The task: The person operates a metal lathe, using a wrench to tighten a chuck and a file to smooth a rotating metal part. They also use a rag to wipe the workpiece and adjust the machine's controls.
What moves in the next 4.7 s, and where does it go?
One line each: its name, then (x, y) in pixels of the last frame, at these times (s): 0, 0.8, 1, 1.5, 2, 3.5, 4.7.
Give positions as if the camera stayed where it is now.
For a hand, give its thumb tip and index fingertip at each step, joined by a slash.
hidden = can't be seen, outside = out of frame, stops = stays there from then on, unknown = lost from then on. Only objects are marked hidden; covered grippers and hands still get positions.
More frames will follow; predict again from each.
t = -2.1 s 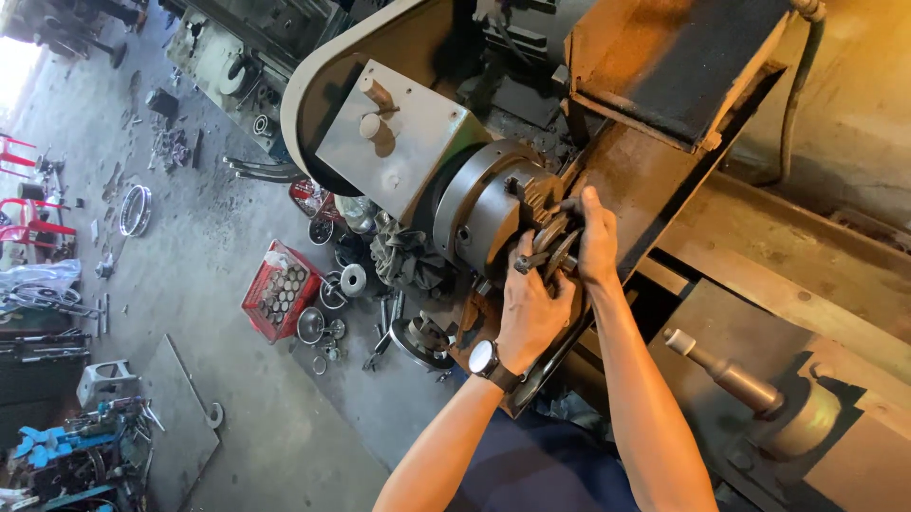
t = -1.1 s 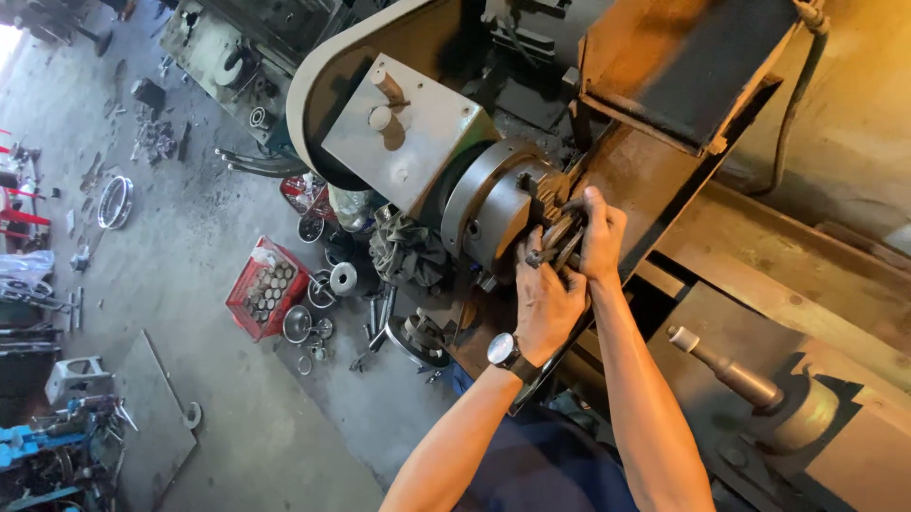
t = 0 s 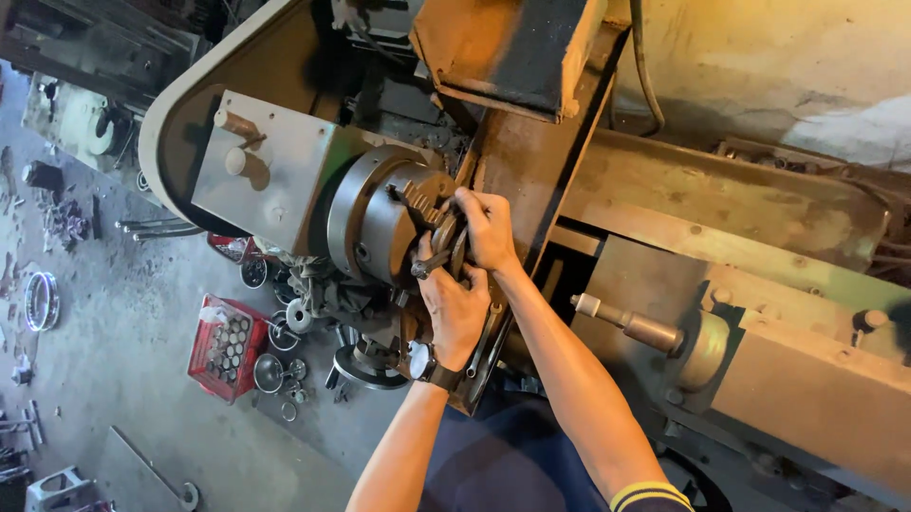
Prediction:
round steel lathe chuck: (384, 216) (384, 216) (384, 216) (364, 238) (400, 243) (380, 246) (380, 246)
round metal workpiece with arm: (447, 239) (453, 263) stops
dark steel wrench: (481, 341) (481, 341) (481, 341) (481, 341) (481, 341) (429, 333) (452, 312)
left hand: (469, 268)/(426, 236) (459, 329)/(421, 301) (435, 361)/(425, 341) (353, 181)/(340, 155) (394, 184)/(383, 158) (488, 256)/(499, 241) (514, 263)/(511, 241)
right hand: (462, 193)/(449, 213) (516, 242)/(505, 239) (497, 300)/(492, 297) (496, 350)/(503, 331) (468, 401)/(500, 382) (437, 358)/(426, 339) (447, 342)/(436, 329)

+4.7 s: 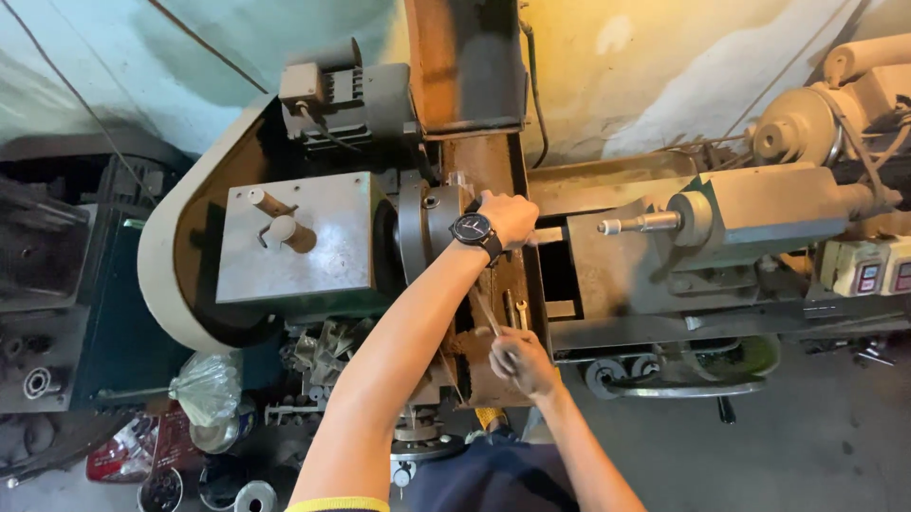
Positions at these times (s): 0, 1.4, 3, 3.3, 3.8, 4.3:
round steel lathe chuck: (430, 228) (430, 228) (430, 228) (430, 228) (415, 260) (423, 242)
dark steel wrench: (490, 316) (507, 346) stops
gray cloth rag: (322, 358) (322, 358) (584, 391) (702, 373) (526, 261) (511, 251)
left hand: (533, 243)/(520, 230) (313, 342)/(288, 334) (681, 374)/(675, 361) (678, 339)/(667, 335) (417, 196)/(391, 209) (418, 299)/(391, 285)
right hand: (499, 342)/(480, 339) (509, 430)/(508, 407) (634, 426)/(608, 376) (637, 376)/(621, 327) (525, 277)/(522, 242) (512, 272)/(500, 243)

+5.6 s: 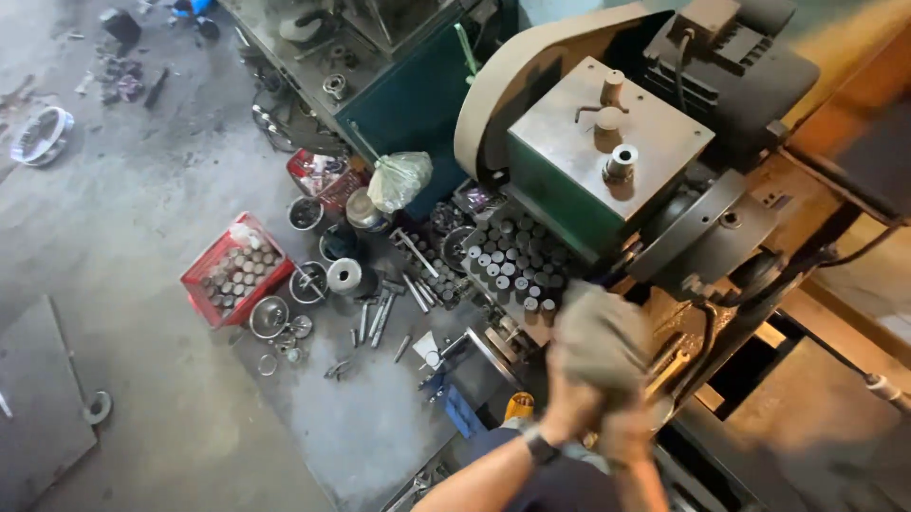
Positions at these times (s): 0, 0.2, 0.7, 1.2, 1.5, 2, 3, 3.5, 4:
gray cloth rag: (604, 341) (481, 304) (530, 229) (519, 233) stops
thin gray abrasive strip: hidden hidden hidden hidden hidden hidden hidden (810, 494) (713, 452)
left hand: (607, 373)/(601, 334) (486, 324)/(471, 313) (546, 257)/(524, 216) (665, 414)/(668, 391) outside outside outside outside/(785, 511) (707, 489)/(703, 483)
right hand: (585, 400)/(593, 369) (511, 418)/(530, 363) (640, 462)/(638, 441) outside outside outside outside outside (730, 459)/(718, 449)

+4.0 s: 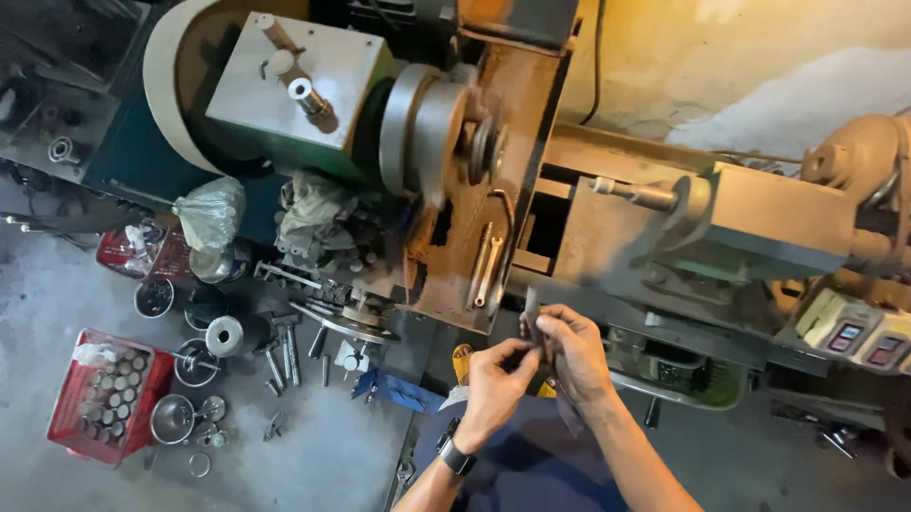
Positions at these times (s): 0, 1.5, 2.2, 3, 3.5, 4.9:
thin gray abrasive strip: (532, 319) (440, 273) (551, 205) (490, 161) (506, 191) (506, 172)
left hand: (535, 352)/(535, 347) (439, 309)/(435, 312) (467, 273)/(458, 266) (284, 80)/(215, 44) (306, 67)/(232, 33) (318, 74)/(244, 40)
right hand: (548, 316)/(538, 313) (495, 257)/(499, 255) (553, 196)/(537, 190) (493, 187)/(483, 158) (507, 200)/(487, 182) (505, 180)/(488, 169)

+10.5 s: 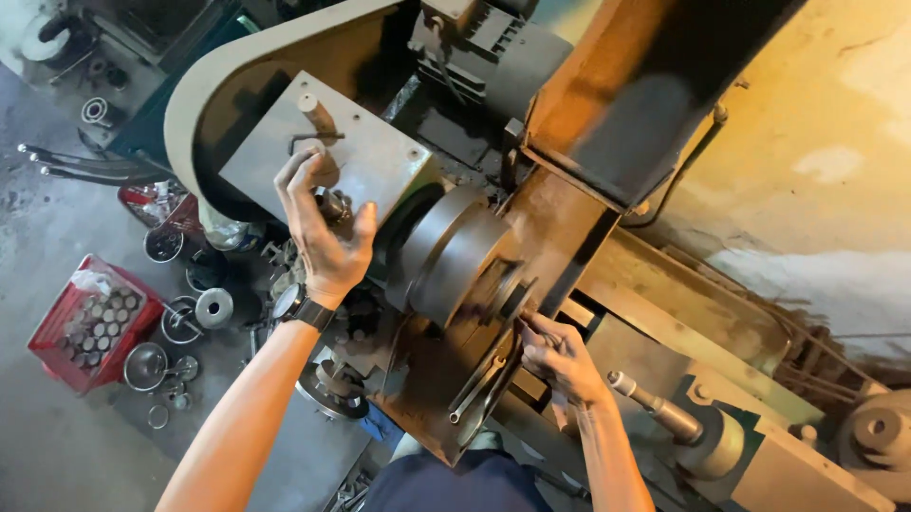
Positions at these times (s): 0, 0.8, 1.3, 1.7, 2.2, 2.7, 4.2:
thin gray abrasive strip: (532, 330) (535, 333) (537, 332) (547, 335) (553, 332) (549, 333) (569, 324)
right hand: (528, 351)/(515, 315) (528, 354)/(520, 318) (530, 352)/(518, 327) (542, 350)/(530, 318) (545, 349)/(534, 315) (542, 349)/(531, 315) (564, 338)/(556, 307)

